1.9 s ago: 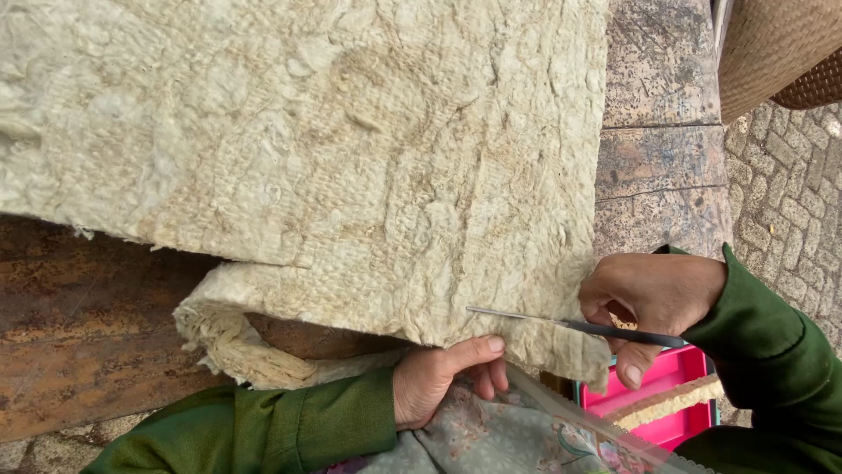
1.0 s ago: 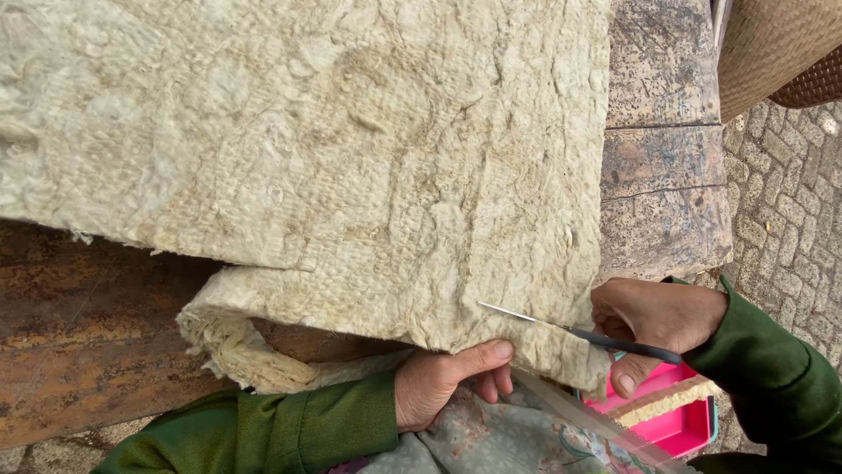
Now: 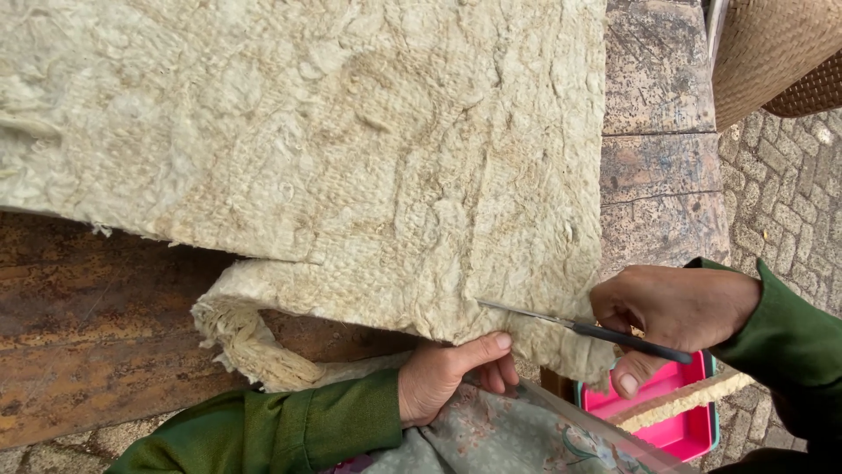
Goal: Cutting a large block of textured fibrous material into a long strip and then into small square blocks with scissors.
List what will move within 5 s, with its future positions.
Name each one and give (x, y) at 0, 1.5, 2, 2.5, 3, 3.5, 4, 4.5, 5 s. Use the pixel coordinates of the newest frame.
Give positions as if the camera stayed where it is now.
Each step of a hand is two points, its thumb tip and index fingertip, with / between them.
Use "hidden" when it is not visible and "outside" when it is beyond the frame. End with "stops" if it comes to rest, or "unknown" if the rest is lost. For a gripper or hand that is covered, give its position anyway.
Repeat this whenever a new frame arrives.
black-handled scissors: (584, 328) (573, 322) (560, 318) (547, 313) (572, 324) (549, 307) (537, 308) (537, 308) (525, 306)
left hand: (503, 338)/(509, 367) (485, 324)/(493, 320) (485, 327)/(490, 321) (486, 325)/(493, 323) (466, 321)/(475, 319) (472, 323)/(482, 329) (476, 327)/(487, 317) (477, 328)/(490, 312) (429, 309)/(453, 308)
right hand: (627, 390)/(629, 339) (628, 374)/(611, 329) (587, 374)/(607, 323) (603, 363)/(592, 315) (625, 387)/(620, 333) (607, 358)/(618, 315) (569, 359)/(578, 317) (595, 360)/(585, 313) (564, 361)/(572, 309)

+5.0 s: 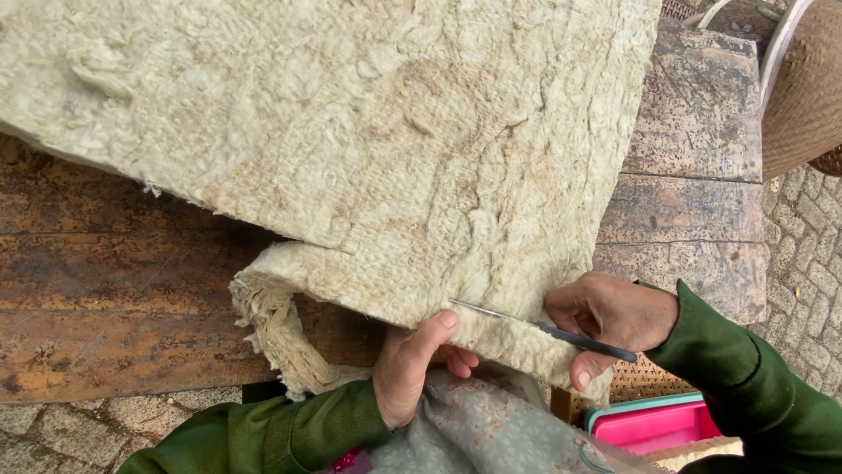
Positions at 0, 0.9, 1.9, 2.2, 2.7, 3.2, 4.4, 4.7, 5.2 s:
black-handled scissors: (545, 328) (544, 330) (542, 328) (543, 330) (527, 319) (533, 317) (524, 310) (513, 303) (515, 309)
left hand: (449, 315)/(471, 319) (458, 316)/(478, 318) (464, 322)/(482, 319) (464, 321)/(483, 321) (465, 322)/(481, 327) (428, 307)/(454, 323) (429, 305)/(456, 317) (430, 305)/(454, 321) (410, 296)/(449, 303)
right hand: (580, 388)/(593, 338) (586, 394)/(596, 343) (560, 385)/(587, 345) (569, 390)/(585, 344) (558, 380)/(573, 335) (562, 378)/(586, 331) (547, 370)/(574, 328) (550, 360)/(570, 318) (531, 369)/(562, 321)

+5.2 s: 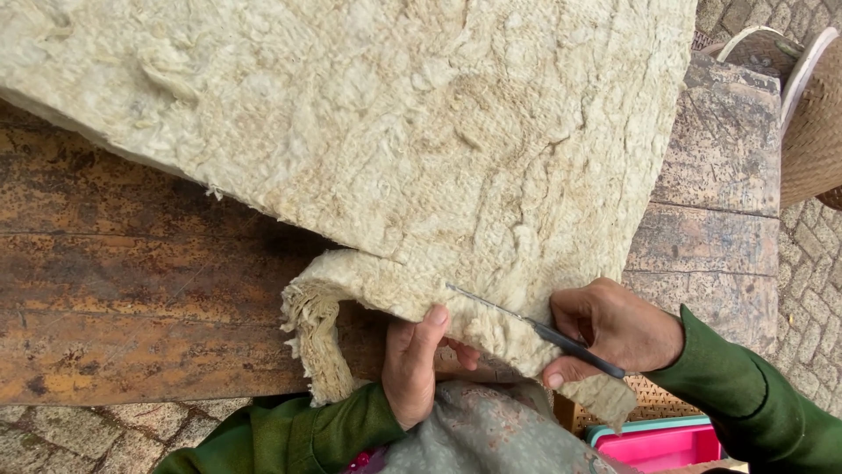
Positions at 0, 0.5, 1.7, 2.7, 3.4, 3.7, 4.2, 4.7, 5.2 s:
black-handled scissors: (537, 327) (538, 319) (572, 347) (561, 340) (530, 312) (534, 320) (523, 313) (521, 311) (532, 322)
left hand: (439, 309)/(475, 318) (443, 309)/(471, 322) (468, 324)/(472, 292) (460, 321)/(464, 277) (465, 327)/(470, 293) (446, 306)/(461, 293) (447, 302)/(473, 290) stops
right hand: (552, 388)/(583, 342) (584, 370)/(588, 337) (595, 404)/(619, 372) (592, 398)/(567, 323) (564, 366)/(578, 314) (571, 386)/(560, 315) (559, 366)/(560, 312) (569, 381)/(539, 309) (576, 394)/(544, 314)

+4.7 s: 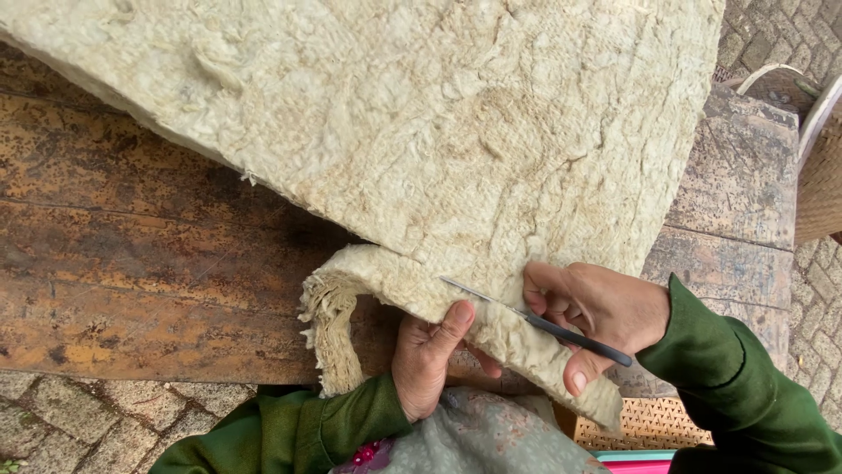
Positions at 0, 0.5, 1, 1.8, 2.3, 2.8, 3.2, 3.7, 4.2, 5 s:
black-handled scissors: (533, 319) (544, 330) (533, 321) (527, 314) (524, 314) (521, 311) (523, 320) (525, 306) (514, 309) (512, 301)
left hand: (465, 304)/(489, 296) (463, 305)/(489, 299) (435, 303)/(480, 309) (429, 294)/(472, 307) (429, 292)/(472, 311) (435, 295)/(473, 312) (426, 296)/(455, 330) (430, 293)/(458, 320) (425, 292)/(462, 303) (431, 294)/(467, 313)
right hand: (578, 389)/(549, 319) (585, 402)/(554, 325) (550, 377)/(569, 328) (557, 377)/(553, 317) (547, 378)/(555, 313) (538, 369)/(540, 312) (527, 376)/(573, 336) (572, 387)/(536, 303) (534, 365)/(547, 315) (545, 363)/(531, 302)

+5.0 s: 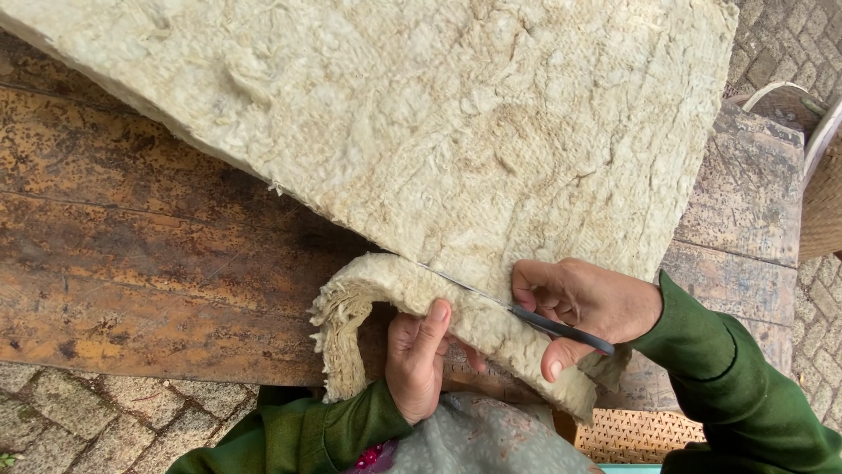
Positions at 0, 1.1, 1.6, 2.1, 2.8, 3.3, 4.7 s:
black-handled scissors: (518, 312) (517, 309) (512, 302) (510, 306) (506, 300) (498, 292) (492, 296)
left hand: (439, 303)/(473, 322) (418, 293)/(446, 284) (417, 293)/(444, 285) (415, 295)/(447, 292) (417, 292)/(448, 289) (417, 291)/(447, 284) (416, 294)/(448, 291)
right hand: (551, 375)/(537, 313) (546, 360)/(551, 314) (557, 361)/(520, 304) (522, 358)/(545, 311) (519, 351)/(540, 306) (531, 346)/(507, 291) (505, 349)/(500, 299)

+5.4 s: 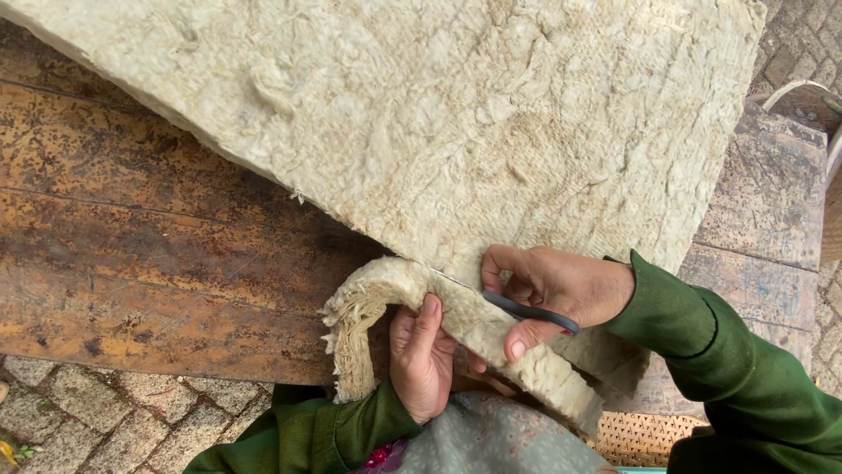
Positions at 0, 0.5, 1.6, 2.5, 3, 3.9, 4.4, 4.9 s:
black-handled scissors: (500, 300) (494, 300) (641, 274) (737, 130) (520, 207) outside (756, 286) (736, 305)
large cream fibrous slab: (468, 145) (468, 145) (441, 121) (291, 122) (276, 155) (458, 63) stops
long cream fibrous strip: (410, 284) (412, 285) (380, 275) hidden hidden (561, 111) (554, 147) (487, 160)
left hand: (427, 300)/(459, 291) (424, 304)/(454, 293) (342, 300)/(370, 303) unknown
right hand: (512, 349)/(496, 300) (492, 343)/(474, 291) (606, 306)/(672, 265) (669, 157)/(714, 137) (507, 247)/(544, 209) (797, 266)/(829, 258) (722, 301)/(764, 291) (699, 319)/(716, 320)

